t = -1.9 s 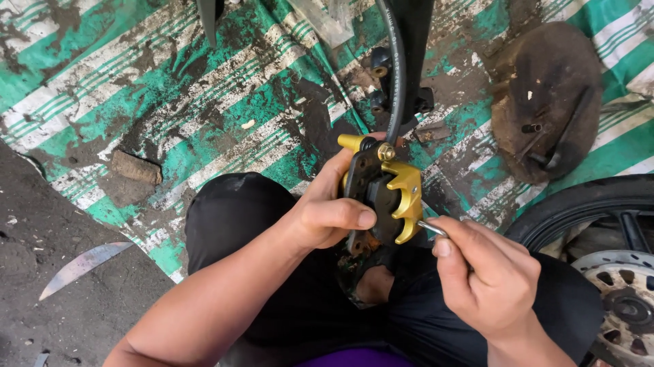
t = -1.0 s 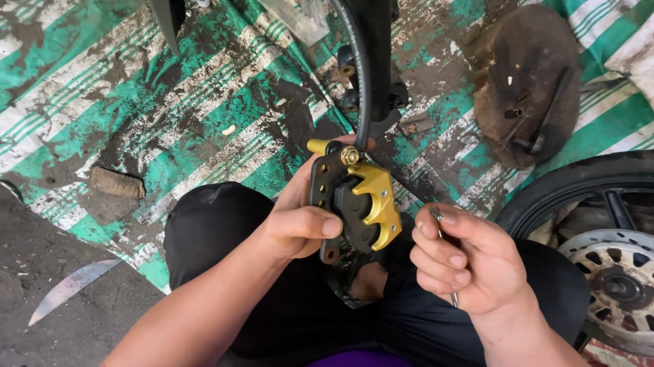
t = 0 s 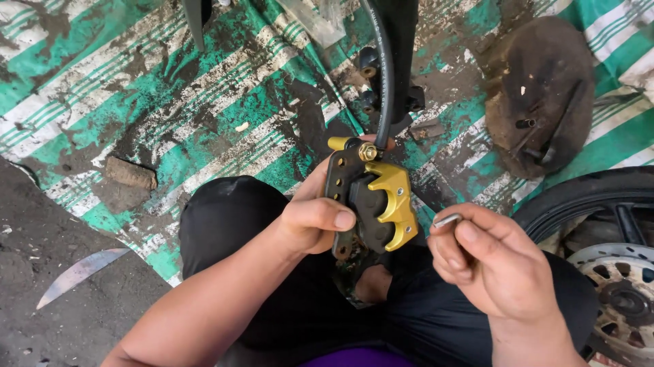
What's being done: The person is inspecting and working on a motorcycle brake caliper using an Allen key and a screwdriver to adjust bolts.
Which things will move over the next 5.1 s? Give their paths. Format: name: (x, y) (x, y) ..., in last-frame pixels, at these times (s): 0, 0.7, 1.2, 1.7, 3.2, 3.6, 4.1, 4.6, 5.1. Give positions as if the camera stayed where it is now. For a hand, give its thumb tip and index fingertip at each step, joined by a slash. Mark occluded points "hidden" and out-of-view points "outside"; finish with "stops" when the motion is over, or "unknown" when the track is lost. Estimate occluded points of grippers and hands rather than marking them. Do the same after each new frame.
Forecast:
silver Allen key: (448, 224) (443, 224) (445, 222) (446, 239) (458, 250) (477, 246) (508, 239) (492, 237) (480, 243)
left hand: (346, 219)/(383, 146) (347, 218)/(388, 144) (347, 220)/(386, 145) (346, 222)/(386, 145) (342, 220)/(392, 147) (354, 222)/(390, 146) (365, 220)/(394, 143) stops
right hand: (462, 234)/(435, 226) (447, 227)/(435, 240) (446, 225)/(435, 237) (451, 245)/(431, 231) (471, 253)/(458, 271) (591, 257)/(545, 261) (599, 238)/(537, 266) (574, 242)/(519, 265) (549, 258)/(510, 266)

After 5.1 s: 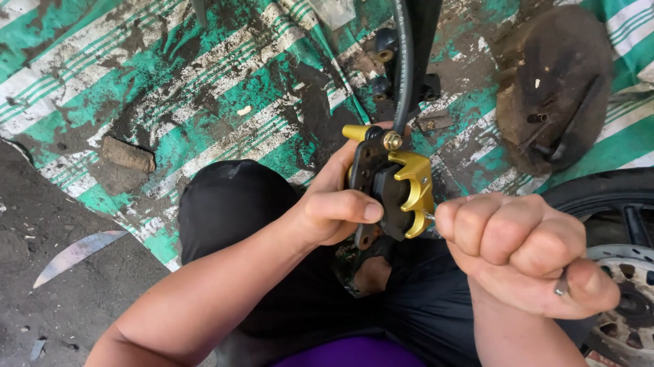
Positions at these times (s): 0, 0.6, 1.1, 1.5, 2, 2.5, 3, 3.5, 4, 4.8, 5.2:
gold and black brake caliper: (392, 188) (385, 186) (388, 186) (384, 186) (384, 187) (385, 172) (399, 196) (385, 193) (384, 193) (388, 211) (382, 209)
silver Allen key: (501, 247) (486, 240) (486, 240) (479, 237) (485, 239) (491, 205) (480, 200) (497, 217) (573, 234) (484, 234) (453, 244)
left hand: (374, 212)/(397, 131) (370, 209)/(394, 134) (375, 211)/(393, 132) (375, 213)/(389, 133) (374, 213)/(386, 130) (394, 200)/(389, 131) (391, 208)/(410, 171) (376, 203)/(395, 169) (378, 211)/(394, 159) (375, 231)/(406, 157) (366, 230)/(397, 159)
right hand: (584, 269)/(530, 272) (559, 259)/(515, 267) (563, 247)/(543, 245) (533, 249)/(526, 248) (540, 253)/(518, 255) (579, 201)/(519, 186) (542, 247)/(532, 208) (495, 216)/(492, 194) (588, 231)/(592, 225) (496, 243)/(476, 237) (469, 250)/(449, 245)

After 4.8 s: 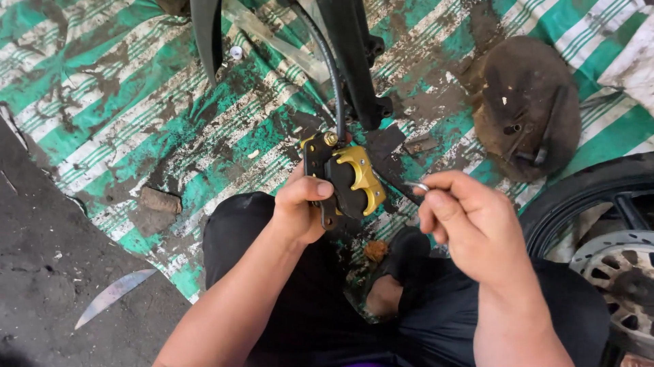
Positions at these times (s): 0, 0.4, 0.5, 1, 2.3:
silver Allen key: (422, 191) (395, 198) (393, 198) (389, 195) (385, 191)
right hand: (431, 195)/(418, 195) (407, 200)/(393, 201) (406, 198)/(393, 197) (394, 196)/(389, 192) (386, 193)/(382, 183)

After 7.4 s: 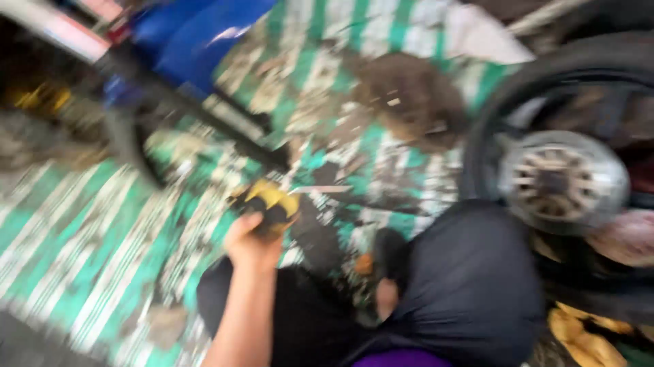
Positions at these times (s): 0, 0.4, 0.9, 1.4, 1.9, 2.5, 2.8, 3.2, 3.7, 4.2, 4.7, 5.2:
gold and black brake caliper: (266, 206) (265, 204) (276, 202) (283, 194) stops
silver Allen key: (320, 190) (315, 188) (318, 190) (324, 182) (325, 179) (323, 181) (318, 186) (332, 179) (331, 178) (330, 181) (322, 184) (327, 182)
screwdriver with black and orange handle: hidden (460, 193) (367, 227) (349, 212) (348, 212) (349, 216) (343, 217) (375, 215) (365, 211) (380, 214) (352, 216) (397, 215)
left hand: (260, 220)/(259, 187) (256, 218)/(263, 201) (280, 223)/(269, 195) (284, 210)/(270, 176) (286, 209)/(269, 172) (285, 211)/(269, 174) stops

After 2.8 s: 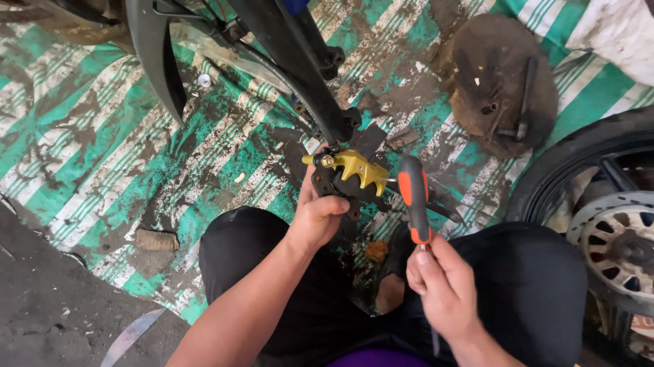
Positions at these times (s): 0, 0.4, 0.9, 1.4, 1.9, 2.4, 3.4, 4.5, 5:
silver Allen key: (393, 180) (414, 178) (415, 178) (411, 180) (398, 179) (406, 179) (403, 178) (402, 179) (385, 181)
screwdriver with black and orange handle: (421, 236) (468, 253) (462, 248) (488, 263) (430, 236) (522, 283) (514, 273) (436, 230) (410, 227)
right hand: (432, 262)/(426, 232) (463, 275)/(460, 240) (439, 264)/(427, 232) (474, 287)/(459, 239) (431, 261)/(415, 234) (474, 294)/(455, 248) (454, 283)/(441, 256) (425, 245)/(405, 235) (415, 248)/(405, 237)

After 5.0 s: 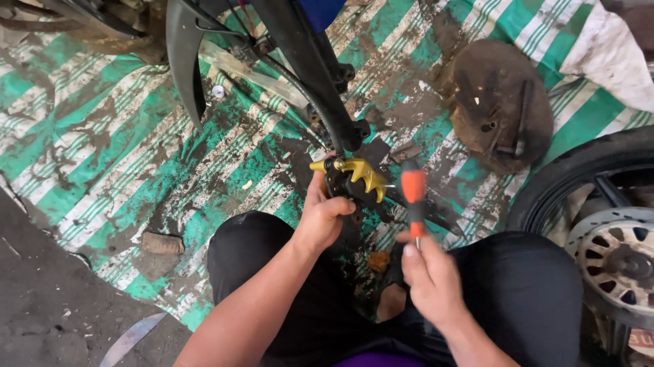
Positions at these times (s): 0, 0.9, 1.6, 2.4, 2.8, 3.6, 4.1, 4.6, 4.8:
gold and black brake caliper: (354, 180) (340, 191) (327, 196) (329, 193) (330, 197) (326, 204) (321, 202) (341, 196) (348, 188)
silver Allen key: (393, 187) (387, 199) (373, 209) (368, 209) (369, 210) (395, 235) (385, 235) (384, 205) (387, 191)
screwdriver with black and orange handle: (417, 230) (398, 188) (389, 204) (381, 209) (382, 212) (444, 188) (435, 228) (462, 205) (441, 241)
left hand: (353, 202)/(340, 154) (339, 201)/(342, 160) (333, 223)/(323, 155) (335, 222)/(338, 155) (336, 227)/(339, 160) (310, 222)/(337, 153) (300, 216)/(328, 160) (353, 219)/(339, 159) (367, 211)/(339, 151)
right hand: (421, 250)/(412, 240) (390, 209)/(386, 209) (381, 216)/(374, 222) (377, 208)/(382, 221) (380, 208)/(379, 219) (439, 202)/(425, 195) (418, 263)/(413, 247) (449, 224)/(433, 210) (445, 254)/(421, 245)

